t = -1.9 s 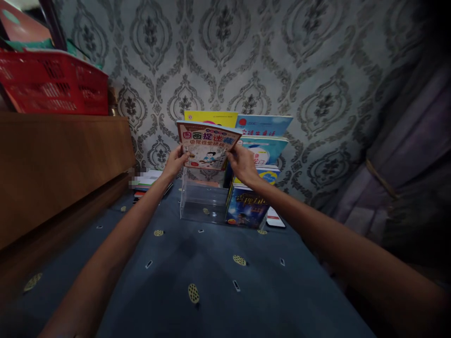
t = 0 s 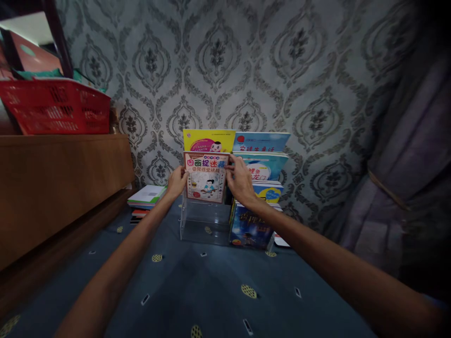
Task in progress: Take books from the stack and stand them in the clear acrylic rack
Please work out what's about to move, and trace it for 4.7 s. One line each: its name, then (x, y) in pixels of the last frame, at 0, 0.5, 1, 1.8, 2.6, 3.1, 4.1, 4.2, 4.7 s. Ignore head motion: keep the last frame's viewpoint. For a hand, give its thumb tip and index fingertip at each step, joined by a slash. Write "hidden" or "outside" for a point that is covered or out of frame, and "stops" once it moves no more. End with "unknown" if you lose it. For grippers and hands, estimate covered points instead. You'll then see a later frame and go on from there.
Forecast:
white booklet with grey stripe: (147, 193) (147, 193) (147, 193) (147, 193) (147, 193) (147, 195) (143, 203) (139, 213) (168, 286)
left hand: (187, 172)/(187, 173) (188, 172)/(189, 173) (186, 172)/(189, 172) (185, 175)/(188, 176) (185, 182)/(187, 182) (161, 207)/(153, 195) (148, 217)/(150, 218) (150, 229)/(150, 231) (179, 274)/(182, 274)

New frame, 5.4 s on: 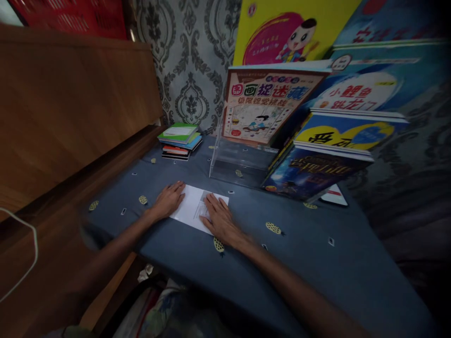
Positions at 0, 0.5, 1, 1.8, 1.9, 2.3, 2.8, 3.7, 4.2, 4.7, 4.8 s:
white booklet with grey stripe: (198, 208) (199, 209) (200, 209) (198, 208) (198, 209) (197, 215) (194, 239) (217, 217) stops
left hand: (183, 195)/(187, 186) (182, 194)/(186, 186) (188, 205)/(195, 199) (180, 220)/(183, 206) (180, 220)/(183, 205) (186, 226)/(184, 206) (197, 233)/(203, 212) (181, 203)/(198, 214) (198, 219)/(198, 207) (202, 202)/(207, 194) (202, 203)/(207, 193)
right hand: (200, 216)/(200, 199) (212, 211)/(214, 196) (206, 245)/(196, 229) (192, 219)/(187, 206) (191, 210)/(188, 197) (208, 222)/(206, 204) (206, 296)/(200, 266) (252, 224)/(241, 220) (235, 181)/(241, 193) (236, 195)/(232, 186) (221, 201)/(212, 192)

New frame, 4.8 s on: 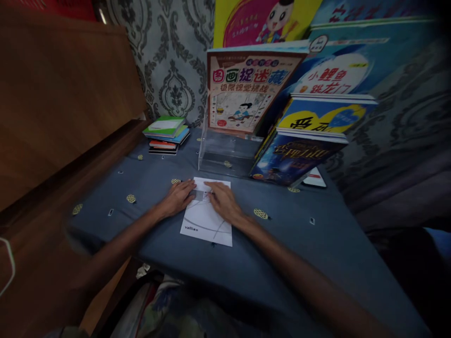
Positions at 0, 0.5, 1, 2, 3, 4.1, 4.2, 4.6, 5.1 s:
left hand: (193, 196)/(197, 187) (193, 196)/(197, 187) (186, 226)/(191, 225) (225, 250)/(236, 248) (197, 200)/(201, 188) (194, 180)/(193, 175) (194, 180)/(191, 175) (200, 187)/(194, 188) (196, 190)/(195, 193)
right hand: (210, 194)/(202, 185) (226, 196)/(221, 186) (223, 197)/(219, 186) (227, 192)/(223, 182) (204, 195)/(197, 182) (197, 232)/(199, 211) (198, 231)/(200, 210) (202, 233)/(200, 212) (226, 208)/(227, 191)

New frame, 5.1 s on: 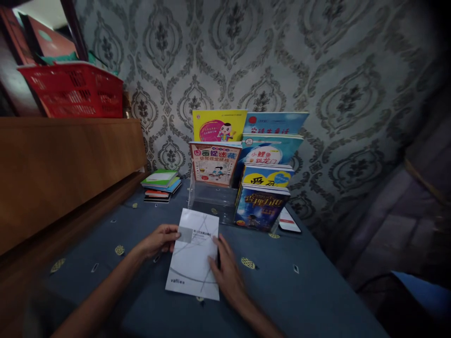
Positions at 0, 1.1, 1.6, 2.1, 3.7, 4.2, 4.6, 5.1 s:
white booklet with grey stripe: (195, 252) (206, 218) (214, 157) (215, 152) (213, 168) stops
left hand: (183, 235)/(182, 239) (186, 218)/(189, 221) (192, 161)/(196, 162) (195, 156)/(197, 158) (195, 168)/(195, 171) (196, 169)/(195, 171) (172, 186)/(173, 187) (163, 187)/(165, 183)
right hand: (211, 256)/(212, 237) (222, 226)/(220, 230) (232, 166)/(231, 169) (230, 162)/(228, 161) unknown

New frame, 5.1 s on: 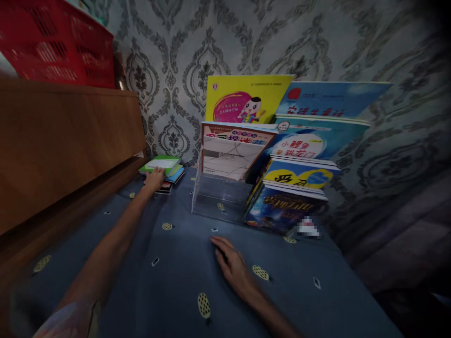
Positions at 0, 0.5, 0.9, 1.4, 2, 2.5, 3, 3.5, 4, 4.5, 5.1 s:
green picture book: (160, 165) (160, 168) (157, 191) (157, 230) (162, 280) outside outside outside outside (178, 310) (186, 265)
left hand: (164, 176)/(166, 171) (162, 180)/(164, 181) (156, 211)/(158, 215) (158, 209)/(157, 200) (168, 237)/(173, 222) (190, 258)/(199, 245) (188, 253)/(197, 244) (215, 290)/(222, 278) (215, 301)/(230, 294) (206, 263)/(210, 246) (210, 235)/(212, 223)
right hand: (217, 250)/(208, 239) (215, 251)/(206, 243) (215, 252)/(205, 246) (214, 253)/(204, 247) (210, 256)/(200, 247) (201, 272)/(193, 262) (222, 263)/(210, 258) (227, 254)/(213, 249) (225, 257)/(214, 261) (225, 258)/(214, 253) (212, 273)/(203, 257)

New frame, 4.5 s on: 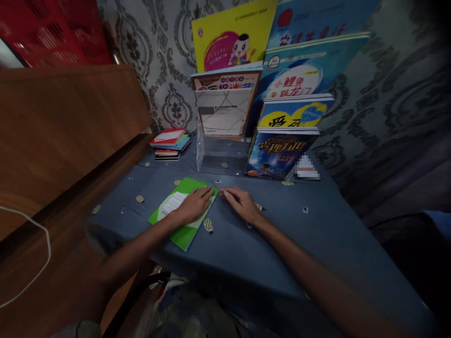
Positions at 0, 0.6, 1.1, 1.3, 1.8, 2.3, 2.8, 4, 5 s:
green picture book: (185, 210) (192, 198) (192, 195) (193, 196) (193, 195) (193, 195) (192, 195) (190, 197) (188, 185)
left hand: (211, 202)/(215, 192) (215, 184)/(216, 177) (207, 196)/(215, 192) (200, 205)/(209, 200) (189, 204)/(197, 201) (179, 186)/(185, 182) (165, 218)/(175, 212) (197, 213)/(206, 203) (186, 171)/(190, 180)
right hand: (223, 192)/(216, 192) (215, 206)/(208, 198) (215, 204)/(207, 199) (216, 204)/(207, 199) (216, 204)/(208, 199) (216, 204)/(208, 199) (216, 204)/(208, 199) (225, 195)/(215, 189) (204, 212)/(197, 203)

